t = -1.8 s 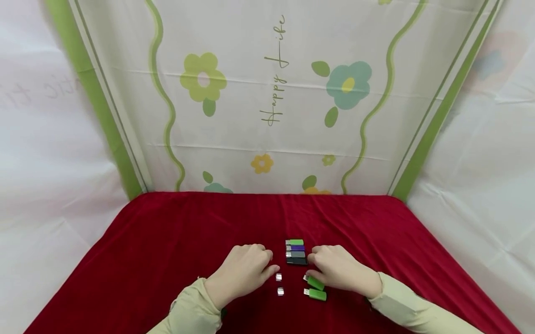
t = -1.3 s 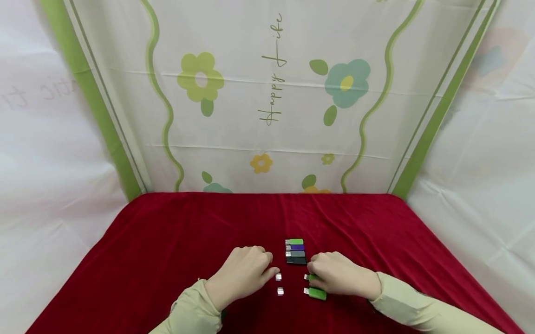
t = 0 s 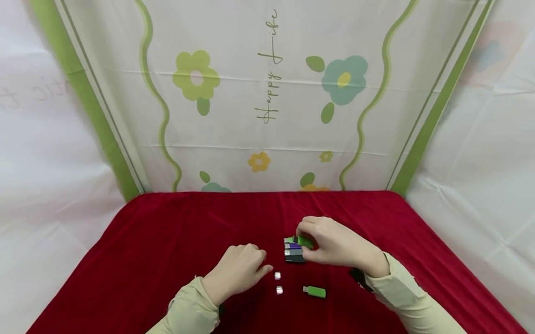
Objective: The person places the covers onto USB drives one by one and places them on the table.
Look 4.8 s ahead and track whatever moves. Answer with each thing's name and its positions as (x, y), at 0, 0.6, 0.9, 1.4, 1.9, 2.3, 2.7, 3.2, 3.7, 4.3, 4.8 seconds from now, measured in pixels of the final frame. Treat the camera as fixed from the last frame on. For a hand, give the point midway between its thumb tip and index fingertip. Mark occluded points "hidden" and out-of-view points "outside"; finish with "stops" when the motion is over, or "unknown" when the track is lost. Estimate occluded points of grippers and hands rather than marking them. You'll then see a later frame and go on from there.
clear USB cap: (278, 276) (278, 276) (278, 276) (278, 276) (278, 274) (279, 272) (280, 270) (281, 267) (283, 243) (282, 237) (282, 237)
left hand: (263, 272) (265, 268) (268, 267) (278, 282) (279, 284) (279, 280) (278, 278) (283, 275) (285, 251) (284, 242) (284, 242)

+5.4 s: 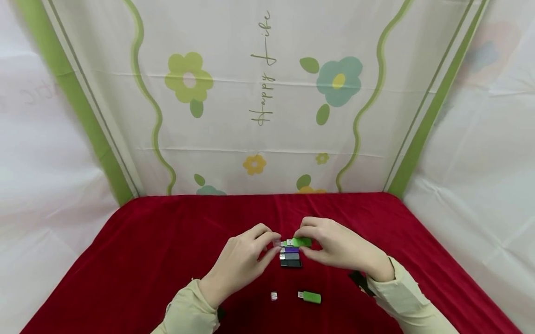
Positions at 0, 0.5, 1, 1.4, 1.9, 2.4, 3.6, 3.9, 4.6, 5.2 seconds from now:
green USB drive: (300, 242) (299, 243) (296, 244) (295, 245) (295, 246) (294, 246) (293, 247) (293, 248) (292, 249) (289, 249)
right hand: (299, 250) (298, 251) (297, 253) (296, 254) (295, 253) (296, 253) (297, 254) (296, 255) (294, 257) (289, 257)

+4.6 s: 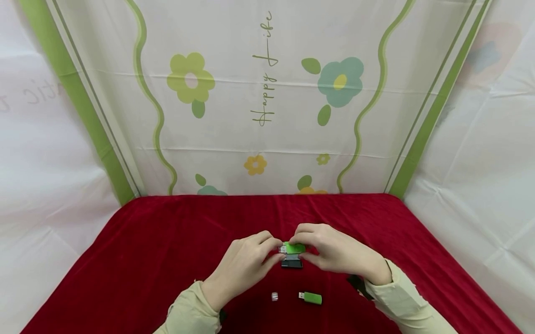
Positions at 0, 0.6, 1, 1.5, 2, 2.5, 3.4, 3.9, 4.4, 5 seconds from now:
green USB drive: (293, 249) (290, 249) (290, 250) (289, 252) (286, 265) (288, 269) (292, 271) stops
green USB drive: (311, 298) (311, 298) (311, 298) (311, 298) (311, 298) (311, 298) (311, 298) (315, 297) (306, 273) (317, 254)
clear USB cap: (283, 250) (280, 249) (281, 249) (279, 253) (281, 267) (283, 270) stops
left hand: (283, 256) (280, 254) (281, 257) (278, 261) (267, 261) (267, 266) (266, 276) (267, 277) (269, 285) (275, 300)
right hand: (295, 257) (290, 258) (289, 258) (287, 259) (292, 273) (298, 274) (309, 303) (309, 303) (313, 280) (314, 259)

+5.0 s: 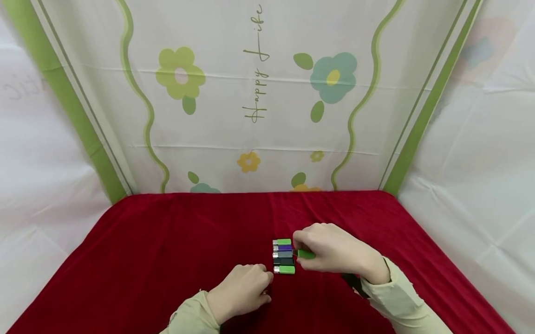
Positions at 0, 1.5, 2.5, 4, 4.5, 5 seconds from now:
green USB drive: (305, 253) (302, 253) (300, 244) (296, 246) (293, 248) (291, 248)
left hand: (266, 300) (267, 302) (275, 248) (279, 254) (281, 255) (282, 256)
right hand: (304, 258) (299, 258) (297, 250) (295, 252) (291, 255) (290, 255)

